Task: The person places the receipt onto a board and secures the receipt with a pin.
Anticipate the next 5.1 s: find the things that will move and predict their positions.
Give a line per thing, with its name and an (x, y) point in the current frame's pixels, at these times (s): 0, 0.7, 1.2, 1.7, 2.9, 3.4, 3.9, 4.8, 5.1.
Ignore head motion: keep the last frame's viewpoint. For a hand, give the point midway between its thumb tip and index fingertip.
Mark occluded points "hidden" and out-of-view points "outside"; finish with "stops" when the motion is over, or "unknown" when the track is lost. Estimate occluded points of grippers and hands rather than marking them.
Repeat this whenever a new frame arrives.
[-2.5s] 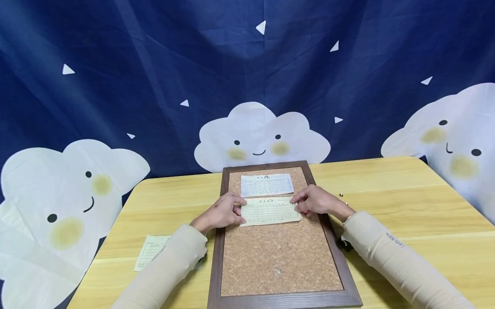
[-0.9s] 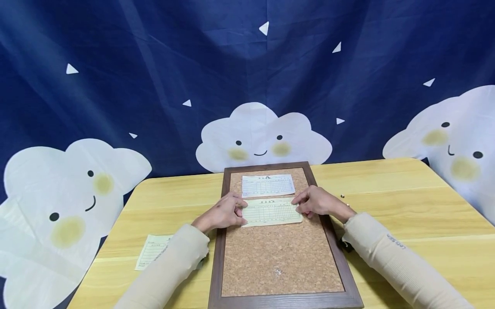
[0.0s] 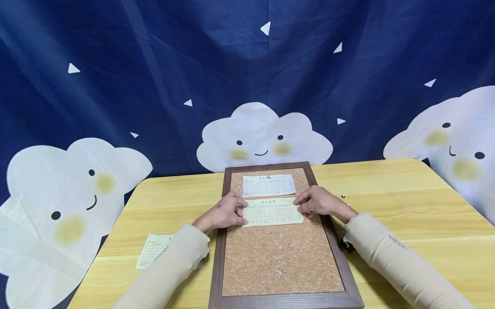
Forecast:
right hand: (295, 209) (298, 203) (303, 201) (309, 201) (321, 200) (329, 197) (334, 195) (344, 196) (346, 198)

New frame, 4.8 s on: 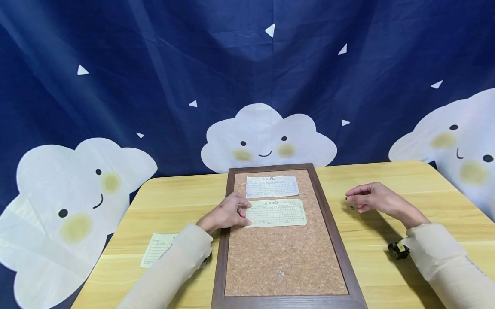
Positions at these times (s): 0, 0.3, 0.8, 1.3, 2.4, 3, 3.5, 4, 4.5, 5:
small metal push pin: (352, 208) (352, 208) (352, 208) (352, 208) (351, 207) (351, 207) (348, 207) (348, 207) (347, 206) (343, 204)
right hand: (348, 198) (350, 200) (350, 203) (354, 206) (352, 210) (352, 210) (350, 210) (349, 210) (349, 207) (345, 206)

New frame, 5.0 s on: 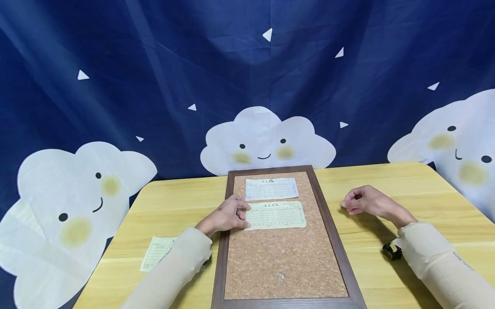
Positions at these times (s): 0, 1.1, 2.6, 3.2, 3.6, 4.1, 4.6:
small metal push pin: (342, 205) (335, 201) (328, 197) (324, 195) (320, 194) (314, 195) (309, 196)
right hand: (344, 208) (336, 202) (331, 197) (325, 195) (321, 195) (315, 196) (309, 195)

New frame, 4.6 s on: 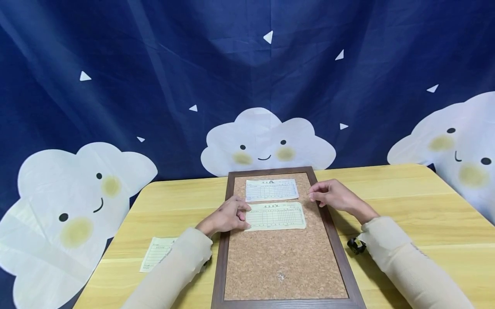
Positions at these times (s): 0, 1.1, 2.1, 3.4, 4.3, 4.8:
small metal push pin: (309, 197) (297, 195) (287, 194) (275, 196) (272, 200) (272, 202)
right hand: (309, 196) (298, 194) (287, 194) (276, 196) (272, 201) (273, 203)

